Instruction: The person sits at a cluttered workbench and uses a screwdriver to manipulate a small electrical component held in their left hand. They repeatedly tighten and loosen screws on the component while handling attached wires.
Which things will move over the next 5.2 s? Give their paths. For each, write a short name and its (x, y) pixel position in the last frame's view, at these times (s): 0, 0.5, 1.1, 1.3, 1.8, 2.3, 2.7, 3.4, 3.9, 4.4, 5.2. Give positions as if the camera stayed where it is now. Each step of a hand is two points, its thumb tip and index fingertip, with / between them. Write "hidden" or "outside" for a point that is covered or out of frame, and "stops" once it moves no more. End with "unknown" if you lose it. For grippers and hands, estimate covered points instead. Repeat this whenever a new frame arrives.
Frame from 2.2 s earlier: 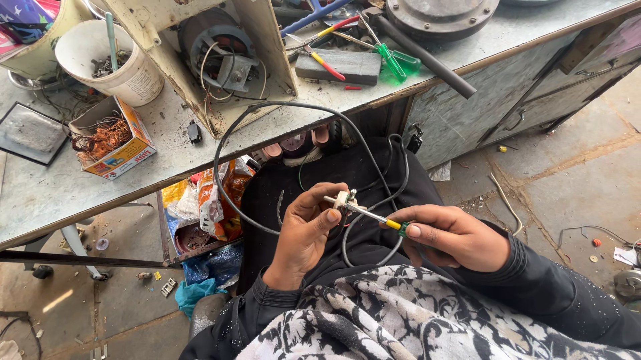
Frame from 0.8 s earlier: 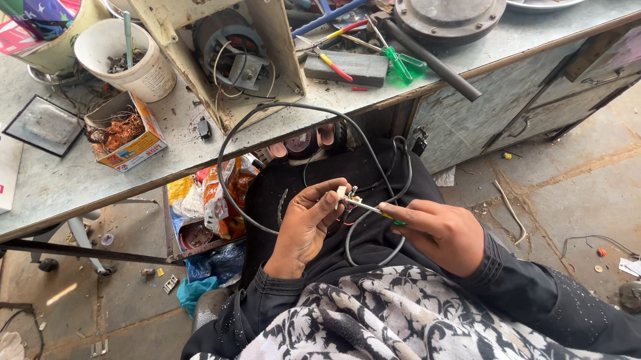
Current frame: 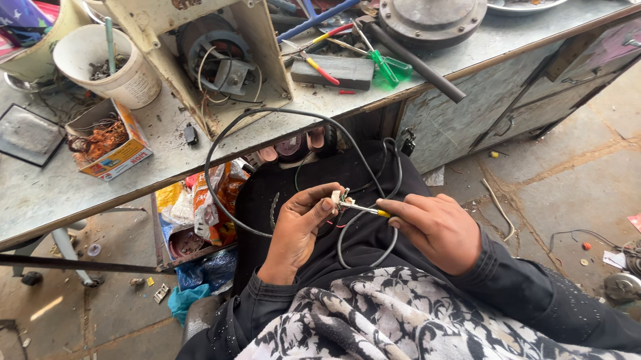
green-handled screwdriver with yellow collar: (380, 212) (385, 220) (380, 222) (380, 219) (383, 217) (381, 225) (380, 222) (383, 221) (382, 223) (383, 220) (391, 200)
small white electrical component: (339, 199) (352, 202) stops
left hand: (329, 201)/(336, 188) (343, 207)/(349, 192) (342, 203)/(351, 191) (341, 203)/(351, 191) (341, 203)/(354, 193) (342, 204)/(355, 194) (343, 205)/(354, 195) (343, 205)/(354, 194) (343, 206)/(354, 195) (343, 206)/(355, 196) (339, 200)/(350, 192)
right hand: (394, 226)/(380, 201) (366, 218)/(368, 202) (360, 215)/(358, 199) (361, 213)/(359, 199) (360, 215)/(359, 199) (362, 218)/(357, 201) (358, 220)/(359, 202) (360, 214)/(357, 200) (362, 213)/(357, 203) (357, 215)/(357, 203) (369, 208)/(362, 199)

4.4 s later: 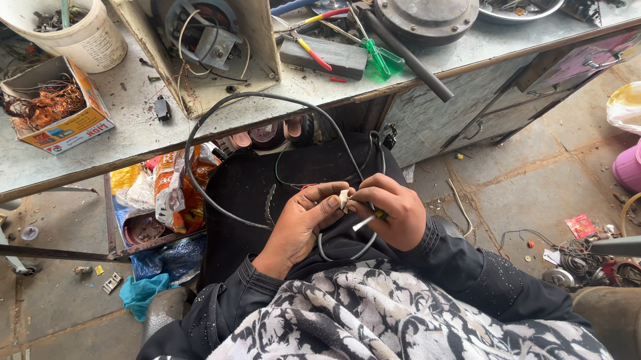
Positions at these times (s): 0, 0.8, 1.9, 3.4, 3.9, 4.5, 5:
green-handled screwdriver with yellow collar: (377, 214) (382, 194) (374, 198) stops
gray power cable with colored wire ends: (342, 136) (343, 143) (340, 148) stops
left hand: (335, 198)/(346, 187) (329, 192)/(339, 183) (334, 200)/(338, 187) (334, 200)/(339, 192) (343, 204)/(342, 205) stops
right hand: (349, 207)/(351, 195) (358, 200)/(353, 191) (361, 202)/(358, 194) (351, 200)/(347, 190) stops

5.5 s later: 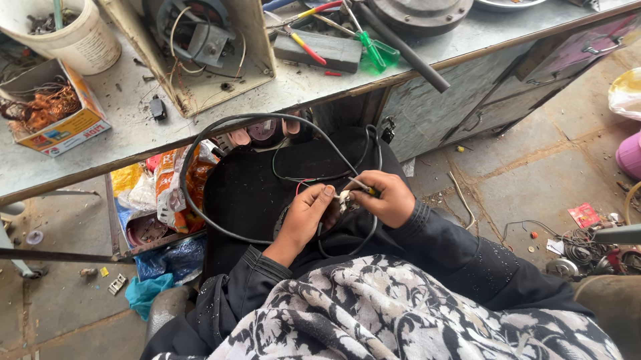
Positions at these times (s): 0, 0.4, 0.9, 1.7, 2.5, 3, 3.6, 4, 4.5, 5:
green-handled screwdriver with yellow collar: (370, 190) (369, 187) (369, 187) (370, 189) (369, 190) (366, 194) (363, 201) (375, 179) (372, 186) (371, 182)
left hand: (330, 188)/(337, 202) (329, 189)/(339, 194) (335, 193)/(341, 197) (336, 195)/(342, 197) (334, 197)/(342, 198) (341, 199)/(344, 194) (335, 194)/(340, 195) stops
right hand: (353, 196)/(349, 190) (353, 193)/(349, 187) (354, 193)/(349, 188) (353, 196)/(350, 190) (353, 195)/(350, 190) (354, 197)/(352, 188) (354, 204)/(346, 190) (356, 183)/(350, 181) (352, 192)/(347, 190) (351, 190)/(347, 185)

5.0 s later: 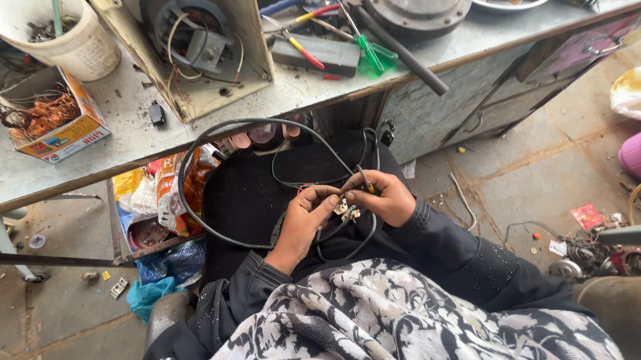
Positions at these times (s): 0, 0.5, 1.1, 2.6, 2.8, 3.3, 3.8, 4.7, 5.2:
green-handled screwdriver with yellow collar: (370, 186) (342, 182) (349, 182) (352, 158) (318, 169) (365, 152) (405, 151) (364, 202) (373, 191)
small white electrical component: (347, 210) (341, 205) (341, 205) (341, 205) (341, 205) (341, 205) (341, 205) (335, 206) (322, 187)
gray power cable with colored wire ends: (330, 147) (300, 139) (292, 139) (303, 125) (285, 119) (305, 129) (340, 137) (334, 152) (327, 149)
left hand: (334, 199)/(339, 194) (312, 190)/(319, 185) (242, 178)/(251, 170) (46, 123)/(52, 114) (207, 160)/(223, 150) outside (58, 35)/(65, 29) (333, 209)/(337, 192) (312, 184)/(313, 179)
right hand: (350, 195)/(346, 190) (330, 189)/(324, 183) (326, 189)/(322, 180) (332, 163)/(326, 153) (298, 175)/(284, 163) (342, 159)/(331, 147) (384, 157)/(381, 144) (360, 213)/(351, 198) (363, 201)/(359, 191)

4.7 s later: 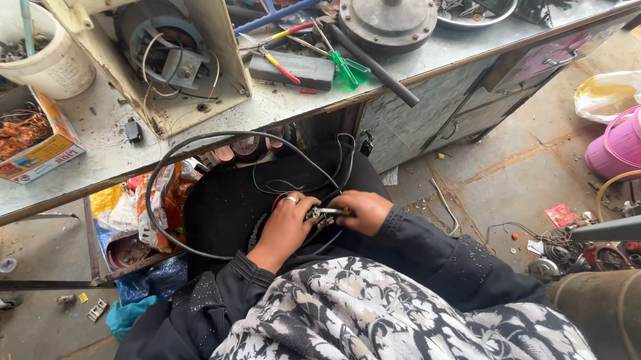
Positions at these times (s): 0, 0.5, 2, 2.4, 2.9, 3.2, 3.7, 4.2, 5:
small white electrical component: (317, 216) (304, 197) (326, 207) (304, 196) stops
gray power cable with colored wire ends: (312, 164) (305, 161) (306, 165) (292, 169) (294, 174) stops
left hand: (314, 220)/(316, 203) (291, 195)/(293, 191) (314, 209)/(320, 202) (290, 198)/(297, 193) (296, 201)/(301, 192) (295, 198)/(300, 190) (294, 196)/(302, 183) (292, 194)/(298, 184) (292, 195)/(298, 190)
right hand: (340, 223)/(330, 208) (341, 211)/(337, 201) (332, 214)/(329, 196) (354, 237)/(334, 206) (356, 231)/(337, 206) (355, 229)/(335, 205) (354, 223)/(335, 200) (356, 220)/(343, 202) (355, 221)/(343, 204)

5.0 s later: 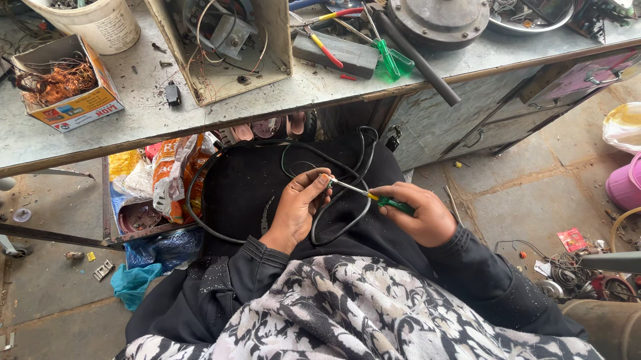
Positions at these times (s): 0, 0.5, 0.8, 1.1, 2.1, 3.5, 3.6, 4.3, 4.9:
green-handled screwdriver with yellow collar: (374, 197) (371, 200) (370, 200) (377, 191) (370, 196) (376, 171) (374, 174) (428, 203) (385, 203)
small white electrical component: (330, 180) (328, 180) (328, 182) (342, 191) (352, 200) (349, 203) (350, 205) (358, 207) (360, 207)
gray power cable with colored wire ends: (330, 158) (328, 158) (328, 159) (329, 160) (335, 161) (339, 162) (338, 161) (371, 167) (385, 166)
left hand: (324, 177)/(330, 173) (323, 178)/(328, 174) (322, 178)/(327, 174) (334, 186)/(339, 182) (348, 197)/(351, 194) (346, 193)/(349, 195) (345, 193)/(350, 195) (350, 197)/(355, 198) (354, 202)/(358, 196)
right hand: (386, 211)/(375, 193) (382, 214)/(370, 193) (379, 213)/(370, 199) (366, 208)/(367, 199) (361, 205)/(363, 200) (362, 182)/(376, 160) (366, 185)/(378, 156) (432, 218)/(426, 189) (390, 218)/(379, 196)

